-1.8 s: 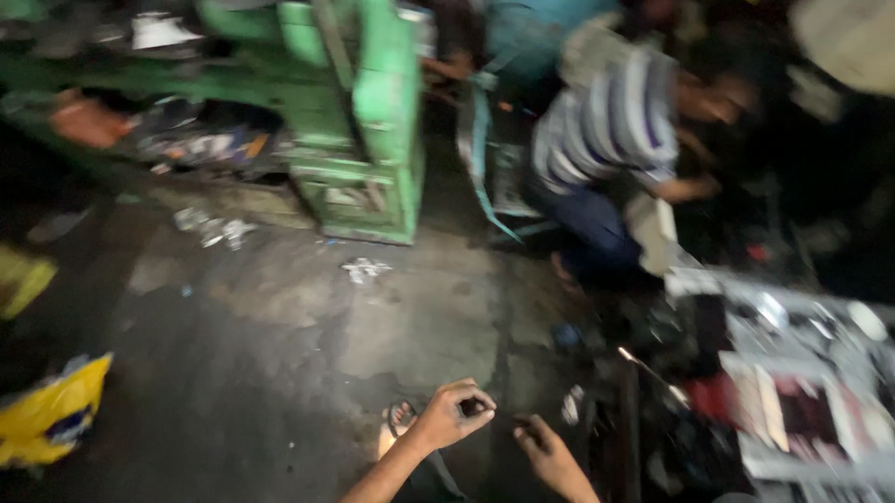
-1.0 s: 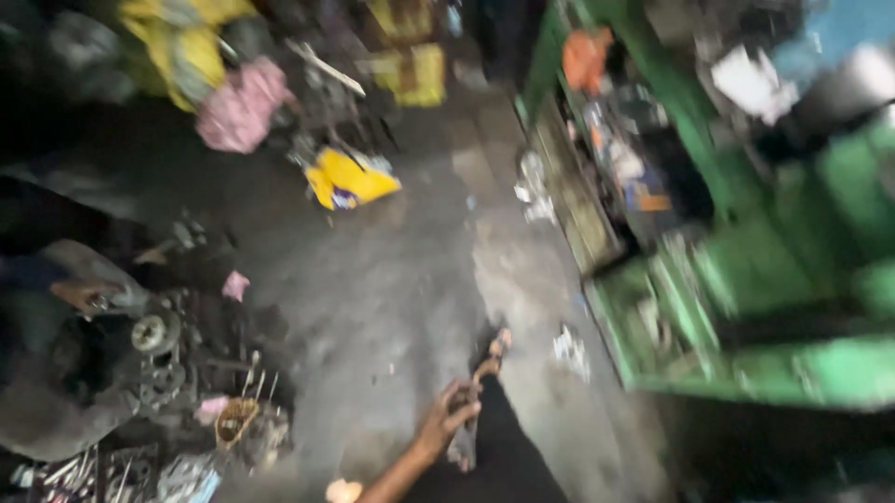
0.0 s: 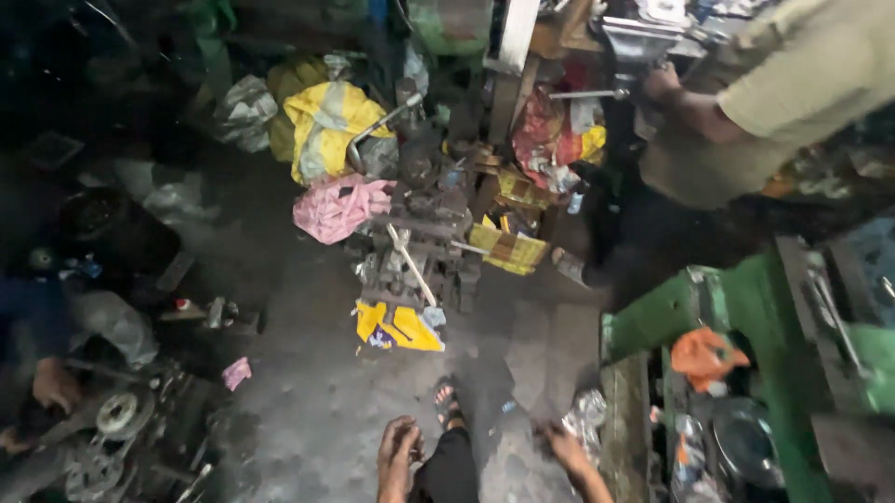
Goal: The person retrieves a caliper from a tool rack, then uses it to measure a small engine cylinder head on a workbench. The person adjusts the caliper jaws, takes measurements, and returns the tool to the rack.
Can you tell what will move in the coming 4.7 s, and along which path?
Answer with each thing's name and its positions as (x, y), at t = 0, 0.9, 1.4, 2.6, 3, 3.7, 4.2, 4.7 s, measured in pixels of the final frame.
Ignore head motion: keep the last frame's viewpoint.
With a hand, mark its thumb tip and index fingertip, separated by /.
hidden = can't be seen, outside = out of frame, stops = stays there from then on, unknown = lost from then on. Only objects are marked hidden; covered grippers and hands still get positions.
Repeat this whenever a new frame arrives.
left hand: (415, 432)/(413, 422) (393, 224)/(385, 227) (389, 216)/(386, 217) (409, 234)/(399, 222) (409, 233)/(397, 221) (409, 236)/(396, 228) (405, 234)/(397, 230) (403, 230)/(395, 226)
right hand: (538, 426)/(529, 423) (494, 229)/(490, 234) (444, 223)/(439, 221) (435, 201)/(423, 199) (437, 205)/(430, 204) (439, 202)/(436, 199) (438, 196)/(439, 194) (445, 203)/(444, 200)

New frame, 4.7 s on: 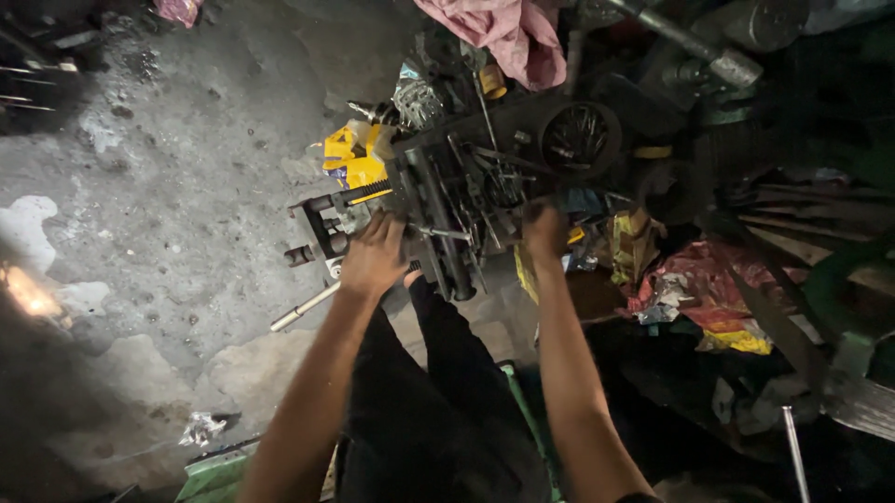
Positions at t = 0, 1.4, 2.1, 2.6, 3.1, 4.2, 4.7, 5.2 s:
right hand: (526, 211)/(531, 206) (516, 220)/(527, 214) (519, 209)/(526, 197) (506, 210)/(515, 184) (502, 210)/(519, 194) (481, 206)/(473, 183) (467, 192)/(461, 176) (488, 153)/(492, 149)

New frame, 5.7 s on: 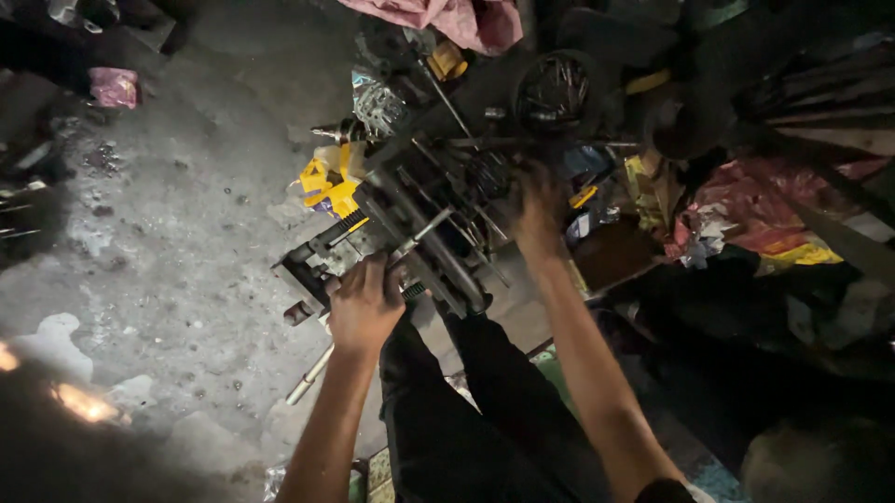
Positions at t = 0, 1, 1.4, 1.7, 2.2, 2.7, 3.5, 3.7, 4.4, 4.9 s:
steel tap wrench: (400, 251) (403, 252) (403, 250) (405, 250) (404, 252) (403, 246) (250, 444) outside outside outside
left hand: (391, 264)/(381, 254) (396, 263)/(384, 257) (397, 268)/(385, 256) (392, 265)/(383, 258) (395, 263)/(383, 254) (392, 266)/(382, 254) (269, 488)/(268, 457) outside outside outside
right hand: (510, 185)/(511, 168) (473, 189)/(511, 159) (477, 189)/(497, 168) (485, 191)/(504, 169) (492, 194)/(499, 184) (522, 230)/(522, 218) outside outside outside outside

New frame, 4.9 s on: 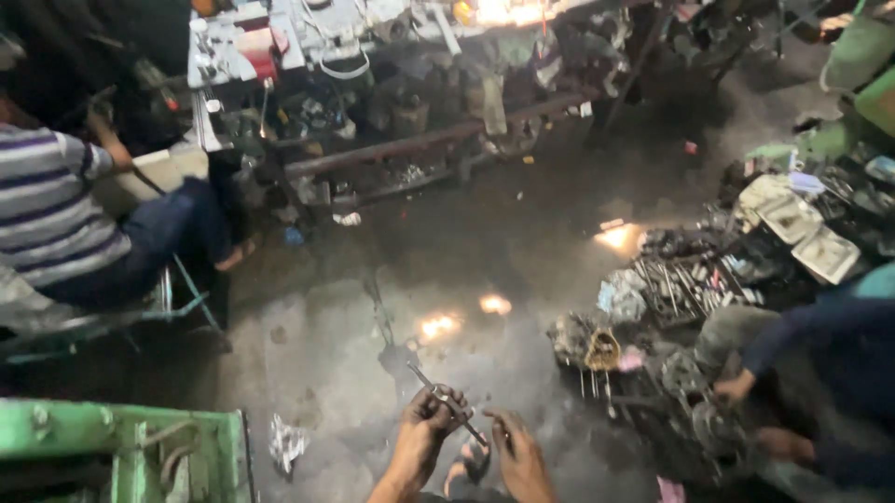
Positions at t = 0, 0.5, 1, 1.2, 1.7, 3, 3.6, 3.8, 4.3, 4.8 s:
steel tap wrench: (446, 401) (453, 282) (427, 179) (415, 135) (411, 97) outside outside outside outside outside
thin steel threading tap: hidden hidden hidden hidden (466, 81) hidden outside outside outside outside
metal-handled hammer: (446, 31) (446, 31) (446, 31) (446, 31) (446, 31) outside outside stops
left hand: (452, 413)/(452, 399) (455, 277)/(450, 266) (428, 169)/(425, 169) (415, 134)/(416, 136) (415, 98)/(414, 97) outside outside outside outside outside
right hand: (493, 434)/(491, 420) (479, 305)/(472, 302) (455, 193)/(455, 197) (447, 143)/(445, 139) (458, 78)/(459, 82) (511, 19)/(525, 14) outside outside outside outside

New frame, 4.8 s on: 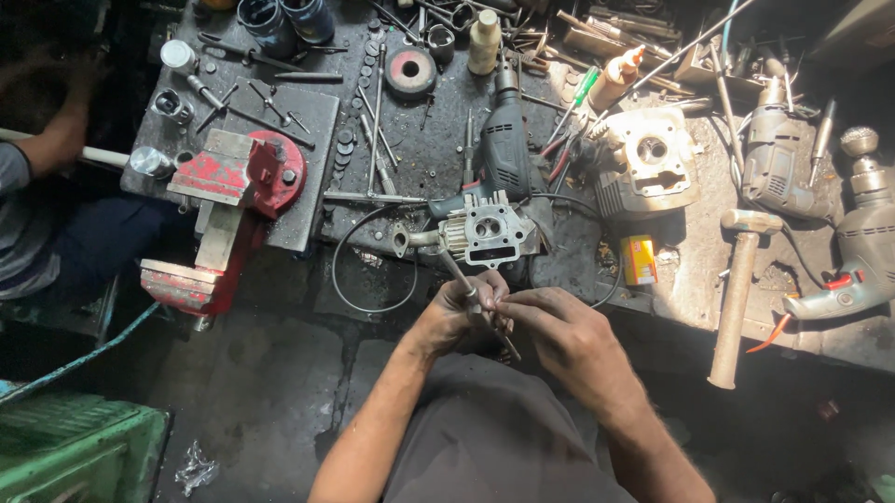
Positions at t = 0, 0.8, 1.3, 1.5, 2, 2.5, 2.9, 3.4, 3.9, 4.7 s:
steel tap wrench: (480, 303) (475, 299) (468, 298) (470, 299) (485, 312) (482, 299) (466, 279) (470, 273) (490, 276) (585, 317)
thin steel threading tap: (496, 303) (505, 280) (477, 282) (492, 275) (504, 309) (507, 288) (480, 251) (477, 246) (505, 254) (560, 301)
left hand: (479, 314)/(485, 308) (466, 304)/(470, 294) (459, 300)/(463, 293) (463, 301)/(463, 294) (482, 317)/(491, 310) (490, 302)/(492, 301) (470, 281)/(469, 270) (475, 275)/(475, 261) (489, 277)/(494, 268) (469, 223)/(446, 204)
right hand: (526, 329)/(502, 301) (539, 319)/(522, 302) (534, 318)/(517, 297) (537, 326)/(518, 309) (519, 306)/(516, 296) (510, 303)/(516, 269) (510, 297)/(508, 283) (520, 293)/(514, 280) (527, 314)/(519, 311) (576, 301)/(577, 295)

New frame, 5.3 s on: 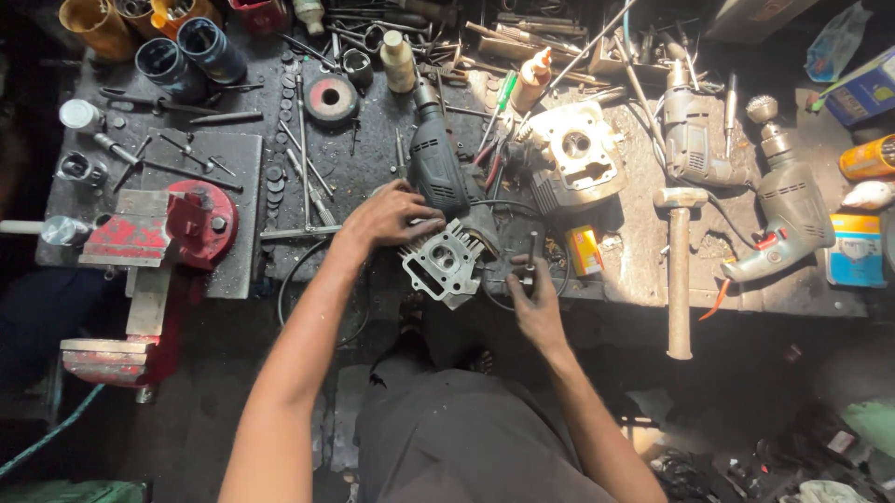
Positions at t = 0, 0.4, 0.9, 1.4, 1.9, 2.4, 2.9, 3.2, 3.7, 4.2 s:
steel tap wrench: (530, 279) (518, 296) (520, 290) (534, 316) (527, 321) (527, 314) (522, 317) (520, 318) (522, 324) (531, 330)
thin steel threading tap: (501, 281) (490, 294) (490, 290) (499, 317) (488, 339) (488, 329) (479, 325) (479, 324) (482, 330) (498, 337)
left hand: (438, 225)/(437, 217) (397, 244)/(394, 240) (445, 302)/(454, 311) (483, 335)/(479, 316) (476, 353)/(468, 340) (463, 338)/(466, 324) (459, 333)/(458, 320) (461, 330)/(460, 317) (468, 336)/(467, 321) (478, 348)/(481, 330)
right hand: (508, 278)/(514, 262) (496, 298)/(500, 281) (498, 290)/(502, 275) (517, 313)/(516, 292) (502, 330)/(500, 308) (502, 319)/(499, 298) (495, 320)/(499, 297) (494, 320)/(497, 298) (496, 326)/(499, 307) (519, 328)/(514, 310)

